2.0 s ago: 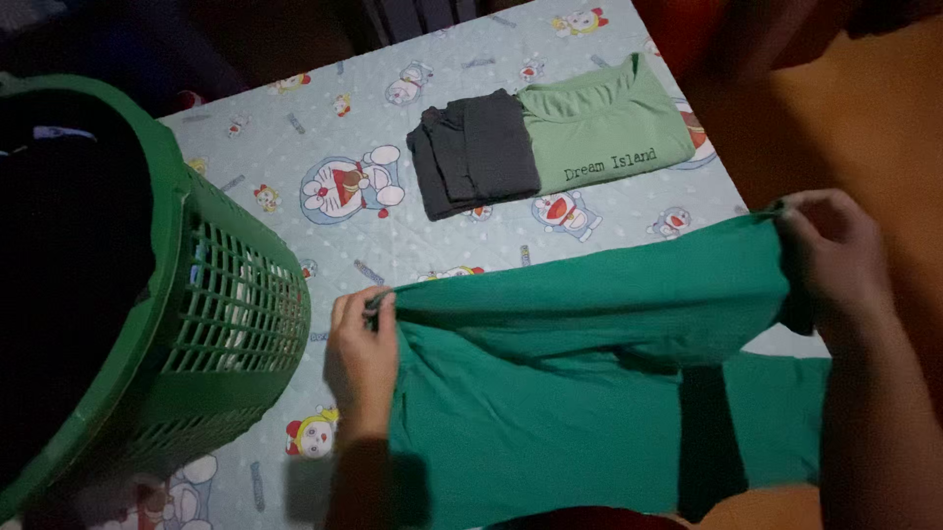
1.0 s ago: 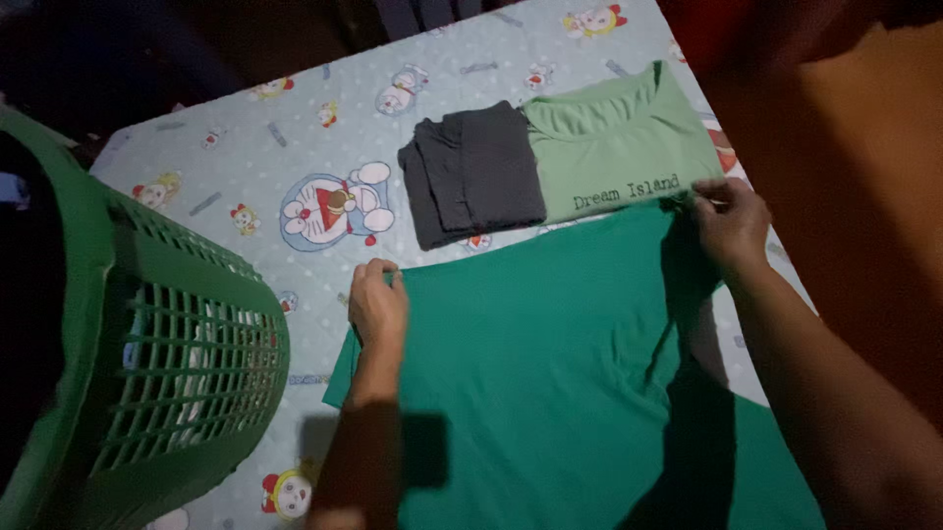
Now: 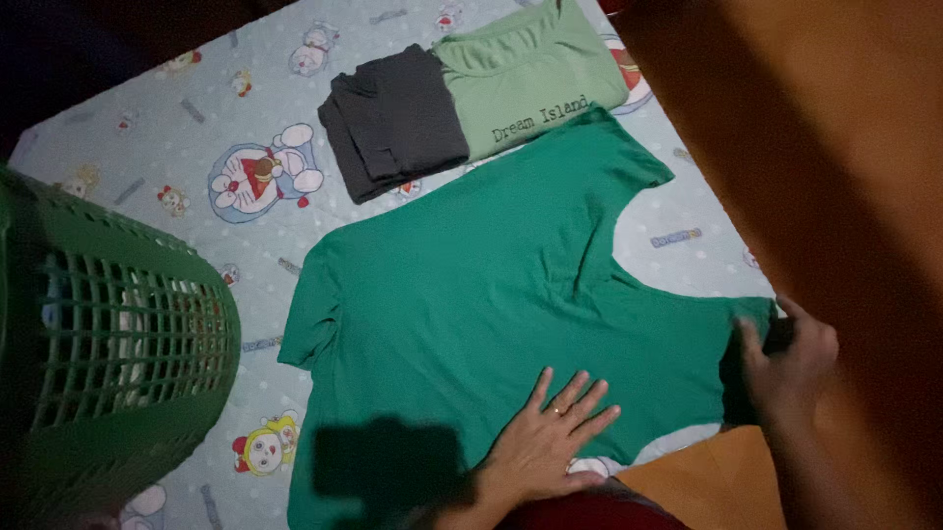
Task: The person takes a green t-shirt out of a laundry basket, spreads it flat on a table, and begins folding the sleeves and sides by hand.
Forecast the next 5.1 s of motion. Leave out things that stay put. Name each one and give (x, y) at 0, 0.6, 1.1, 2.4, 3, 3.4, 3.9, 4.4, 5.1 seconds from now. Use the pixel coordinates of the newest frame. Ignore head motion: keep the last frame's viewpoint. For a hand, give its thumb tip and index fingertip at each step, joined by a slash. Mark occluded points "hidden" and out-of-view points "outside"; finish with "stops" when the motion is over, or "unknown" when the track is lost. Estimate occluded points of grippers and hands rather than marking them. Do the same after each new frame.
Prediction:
dark green t-shirt: (486, 327) (496, 347) (495, 356) (495, 356) (495, 356) (495, 356) (495, 356) (495, 356) (488, 368)
left hand: (605, 485)/(615, 407) (629, 471)/(651, 432) (644, 523)/(683, 501) (583, 428)/(554, 368) (545, 419)/(524, 371) (520, 413)/(487, 372) (472, 426)/(433, 385) (388, 470)/(349, 434) (324, 448)/(286, 427)
right hand: (739, 325)/(780, 307) (795, 339)/(810, 349) (790, 365)/(818, 362) (680, 361)/(751, 324) (542, 434)/(540, 372) (506, 428)/(497, 361) (497, 431)/(486, 366) (426, 462)/(424, 389) (416, 479)/(403, 409)

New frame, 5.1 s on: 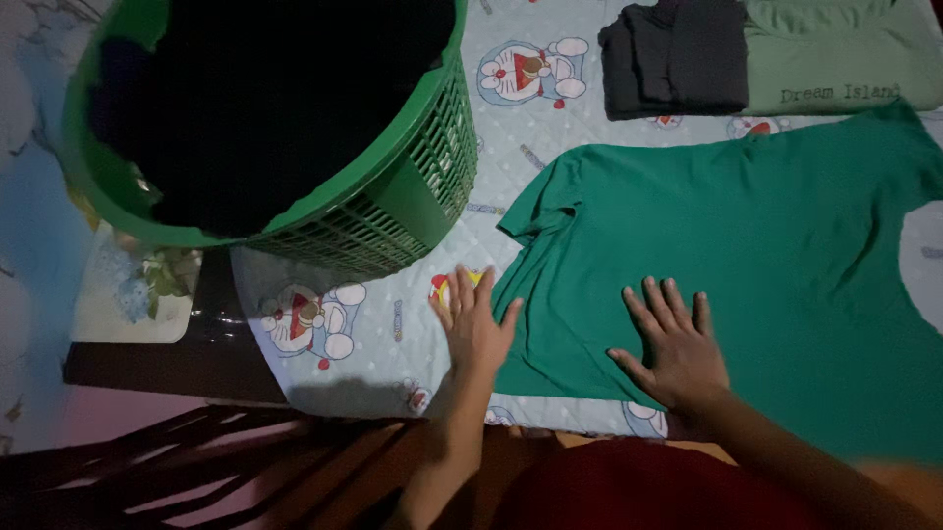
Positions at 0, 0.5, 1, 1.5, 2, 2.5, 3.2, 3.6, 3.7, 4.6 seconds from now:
dark green t-shirt: (729, 280) (725, 276) (732, 274) (728, 276) (722, 272) (698, 273) (692, 278) (697, 279) (695, 280) (690, 274)
left hand: (516, 302)/(487, 272) (595, 309)/(595, 298) (571, 310)/(569, 295) (534, 285)/(522, 277) (470, 287)/(457, 296) (449, 315)/(447, 309) (477, 351)/(458, 336) (471, 336)/(460, 332) (461, 308)/(454, 310) (435, 346)/(433, 333)
right hand: (609, 354)/(625, 287) (609, 349)/(632, 282) (608, 349)/(622, 286) (608, 351)/(621, 290) (610, 349)/(624, 290) (640, 369)/(636, 320) (680, 415)/(681, 399) (675, 420)/(681, 401) (675, 417)/(681, 397) (701, 405)/(717, 394)

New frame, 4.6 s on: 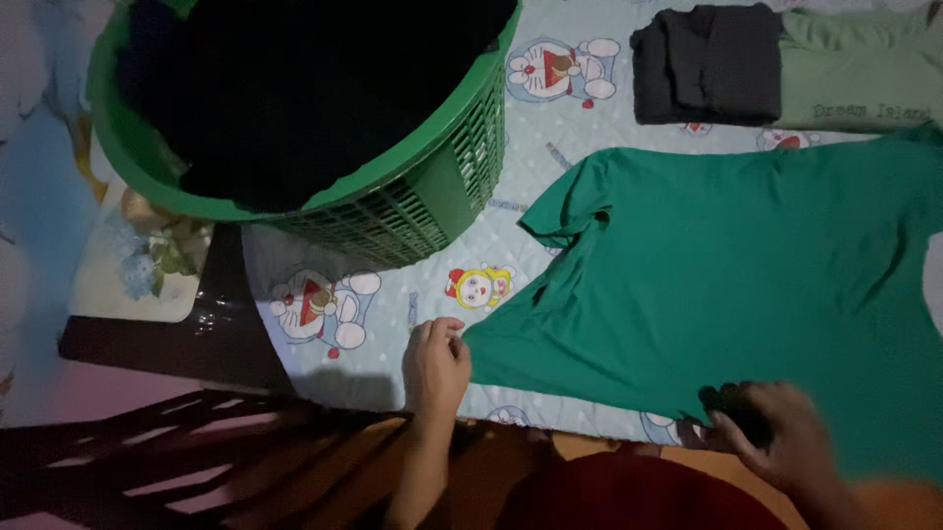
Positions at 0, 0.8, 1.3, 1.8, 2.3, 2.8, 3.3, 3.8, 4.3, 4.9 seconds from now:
left hand: (457, 339)/(456, 326) (595, 267)/(588, 247) (600, 280)/(596, 276) (597, 249)/(574, 206) (587, 248)/(570, 243) (537, 209)/(527, 211) (538, 238)/(516, 222) (496, 236)/(490, 228) (505, 290)/(488, 282) (505, 324)/(475, 313)
right hand: (719, 422)/(735, 412) (642, 317)/(662, 267) (646, 316)/(664, 259) (647, 321)/(663, 266) (645, 321)/(660, 268) (644, 321)/(661, 268) (643, 319)/(659, 269) (642, 318)/(659, 268) (644, 316)/(660, 269) (638, 370)/(640, 323)

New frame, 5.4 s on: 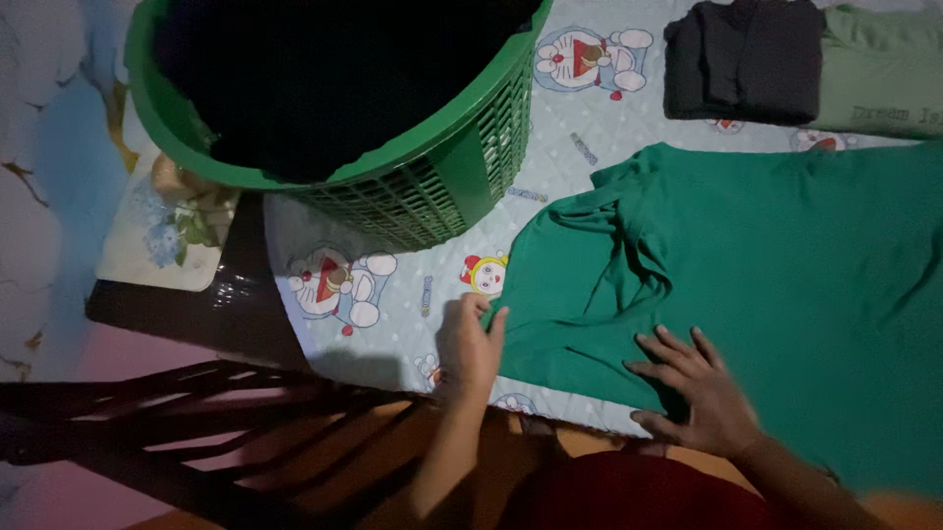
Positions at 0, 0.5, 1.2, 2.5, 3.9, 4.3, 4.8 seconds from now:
dark green t-shirt: (748, 291) (744, 290) (750, 292) (726, 290) (750, 305) stops
left hand: (503, 310)/(483, 305) (544, 310)/(537, 295) (503, 260)/(488, 256) (486, 366)/(477, 360) (621, 333)/(622, 289) (573, 325)/(553, 279) (687, 334)/(669, 279)
right hand: (635, 421)/(627, 363) (637, 411)/(648, 386) (636, 414)/(646, 383) (711, 431)/(725, 415) (704, 388)/(713, 348) (717, 392)/(748, 337) (725, 395)/(749, 335)

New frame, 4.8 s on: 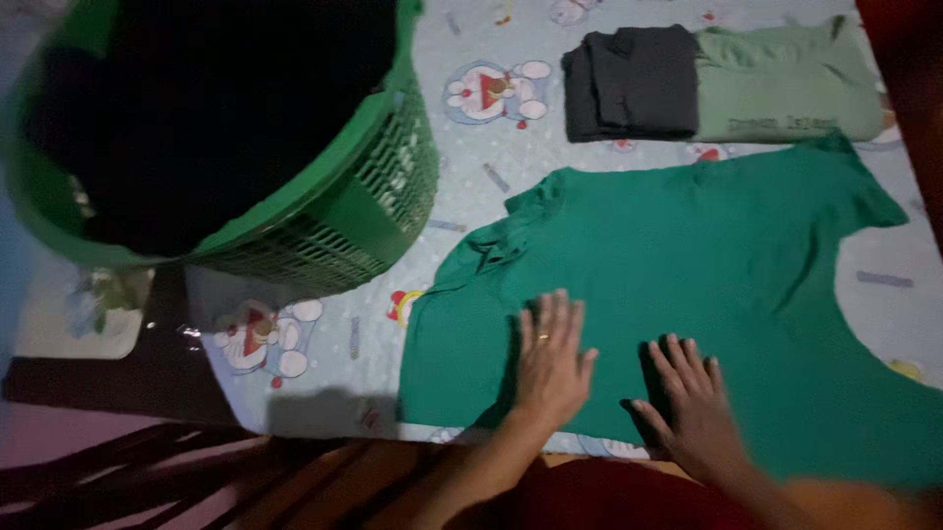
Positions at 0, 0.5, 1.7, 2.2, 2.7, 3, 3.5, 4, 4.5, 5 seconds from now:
dark green t-shirt: (656, 309) (656, 309) (656, 309) (656, 309) (656, 309) (638, 309) (651, 298) (649, 286) (646, 308) (646, 308)
left hand: (590, 347)/(569, 297) (709, 388)/(704, 325) (764, 337)/(761, 281) (649, 329)/(660, 285) (548, 281)/(545, 265) (539, 220)/(536, 212) (530, 186)/(534, 183) (489, 152)/(485, 137) (525, 179)/(532, 155) (659, 233)/(663, 192)
right hand: (636, 401)/(651, 340) (700, 411)/(736, 354) (798, 416)/(859, 365) (648, 367)/(677, 306) (603, 310)/(628, 260) (589, 251)/(596, 213) (576, 179)/(582, 162) (565, 177)/(570, 175) (578, 213)/(577, 194) (696, 236)/(692, 229)

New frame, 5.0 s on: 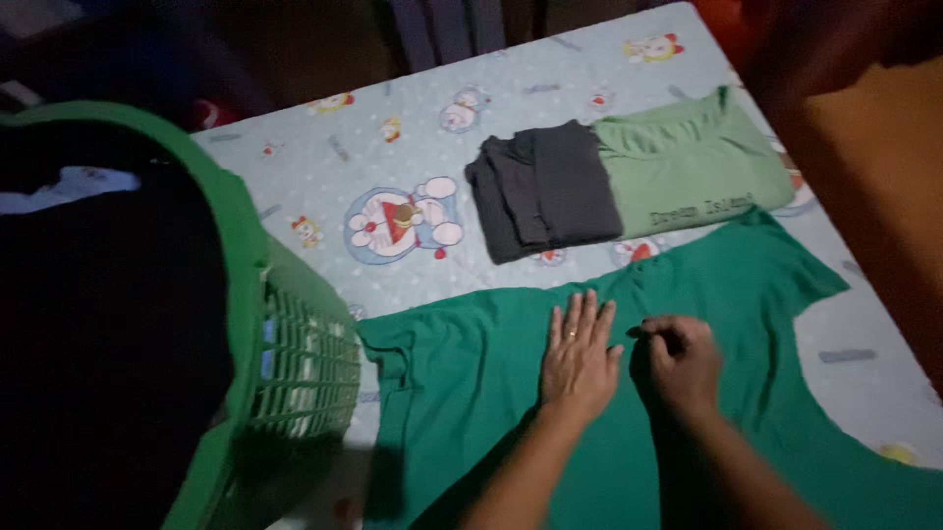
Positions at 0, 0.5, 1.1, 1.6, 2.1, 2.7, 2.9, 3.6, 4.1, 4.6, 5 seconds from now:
dark green t-shirt: (626, 412) (626, 412) (626, 412) (622, 385) (628, 381) (628, 386) (625, 394) (609, 411) (603, 462) (620, 522) outside
left hand: (618, 347)/(609, 300) (627, 347)/(608, 298) (616, 312)/(609, 297) (646, 267)/(650, 248) (652, 257)/(644, 242) (607, 272)/(605, 259) (565, 292)/(568, 279) (477, 318)/(460, 298) (452, 358)/(442, 349) outside outside
right hand: (655, 336)/(649, 330) (696, 316)/(717, 283) (770, 257)/(793, 238) (763, 221)/(777, 226) (781, 203)/(790, 205) (775, 232)/(793, 219) (710, 265)/(711, 242) (659, 275)/(682, 264) (715, 353)/(732, 338) (802, 513)/(818, 509) outside

